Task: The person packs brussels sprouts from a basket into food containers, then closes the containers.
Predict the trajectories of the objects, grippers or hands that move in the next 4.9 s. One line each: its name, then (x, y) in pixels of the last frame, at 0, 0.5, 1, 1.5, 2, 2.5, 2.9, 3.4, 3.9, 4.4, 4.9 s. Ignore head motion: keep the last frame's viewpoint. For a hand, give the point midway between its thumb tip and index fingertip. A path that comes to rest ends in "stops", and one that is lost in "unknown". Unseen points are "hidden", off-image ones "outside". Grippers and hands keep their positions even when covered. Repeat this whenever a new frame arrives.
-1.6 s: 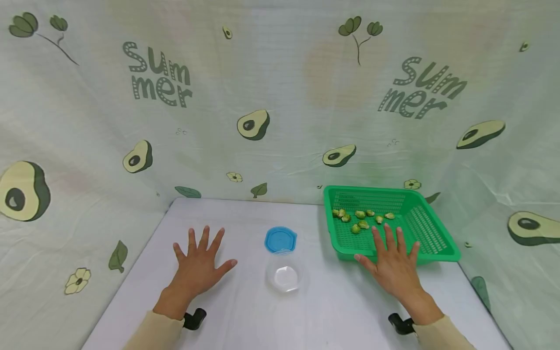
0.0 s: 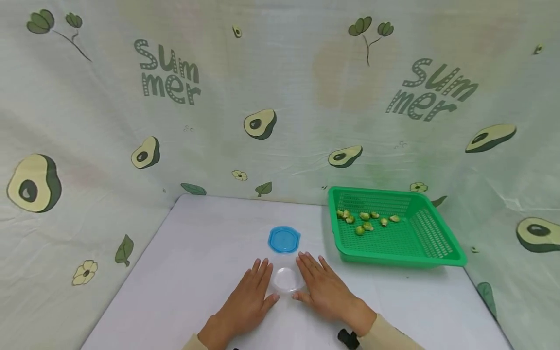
clear plastic food container: (286, 277) (286, 274) (288, 264) (287, 265) (286, 264) stops
left hand: (276, 284) (278, 278) (281, 270) (273, 259) (273, 258) (273, 257) (270, 258) stops

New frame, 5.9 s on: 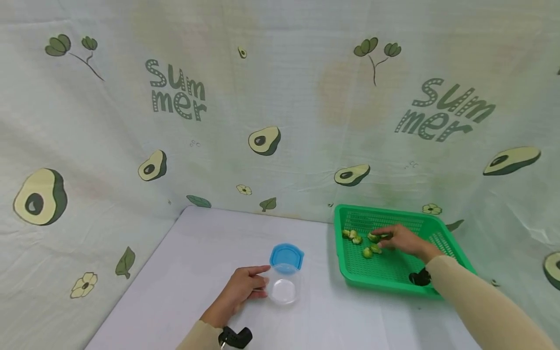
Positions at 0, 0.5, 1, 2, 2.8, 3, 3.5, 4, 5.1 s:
green brussels sprout: (376, 249) (375, 247) (376, 248) (373, 229) (363, 227) (355, 231) (341, 239) (311, 253) (287, 270)
right hand: (378, 243) (377, 248) (378, 252) (376, 230) (368, 229) (362, 232) (346, 241) (314, 256) (289, 273)

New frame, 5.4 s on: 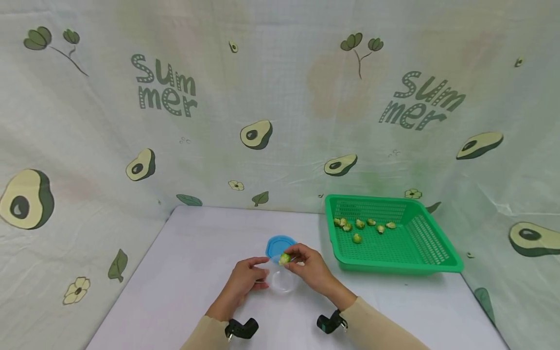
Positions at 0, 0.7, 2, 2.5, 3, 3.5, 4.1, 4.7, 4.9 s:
green brussels sprout: (284, 259) (281, 262) (276, 266) (276, 266) (290, 276) stops
right hand: (284, 263) (280, 265) (275, 271) (274, 272) (275, 271) (279, 266) (283, 256) (319, 229) (338, 213)

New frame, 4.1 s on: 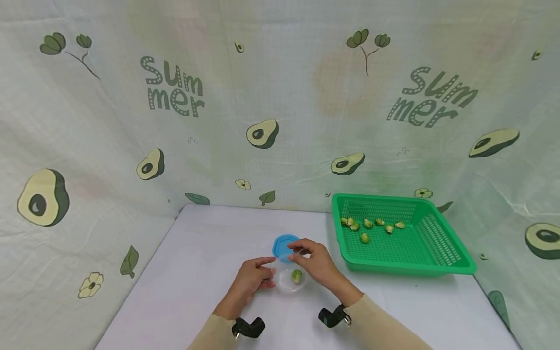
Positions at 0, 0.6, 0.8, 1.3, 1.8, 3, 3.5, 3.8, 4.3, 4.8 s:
green brussels sprout: (365, 238) (365, 238) (365, 238) (365, 238) (365, 238) (365, 238) (365, 237) (364, 237) (367, 220) (369, 212)
right hand: (289, 255) (325, 228) (344, 212) (360, 210) (367, 211) (371, 229) (365, 238) (367, 238) (368, 220) (372, 216)

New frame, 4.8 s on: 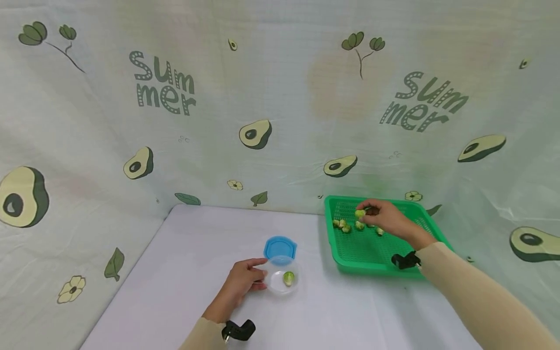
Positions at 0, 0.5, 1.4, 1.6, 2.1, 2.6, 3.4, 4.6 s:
green brussels sprout: (361, 214) (356, 215) (343, 223) (340, 225) (332, 231) (321, 240) (292, 256) (284, 262)
right hand: (362, 217) (356, 216) (346, 226) (341, 228) (333, 235) (322, 243) (293, 260) (284, 267)

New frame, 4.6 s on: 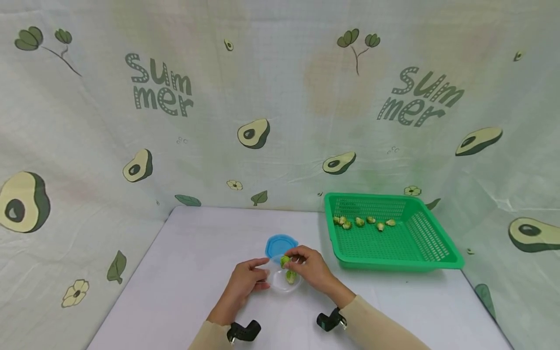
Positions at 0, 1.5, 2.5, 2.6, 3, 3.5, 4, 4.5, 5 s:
green brussels sprout: (285, 261) (278, 273) stops
right hand: (286, 265) (288, 262) (312, 231) (322, 221) (347, 198) (350, 202) (345, 215) (346, 224) (350, 226)

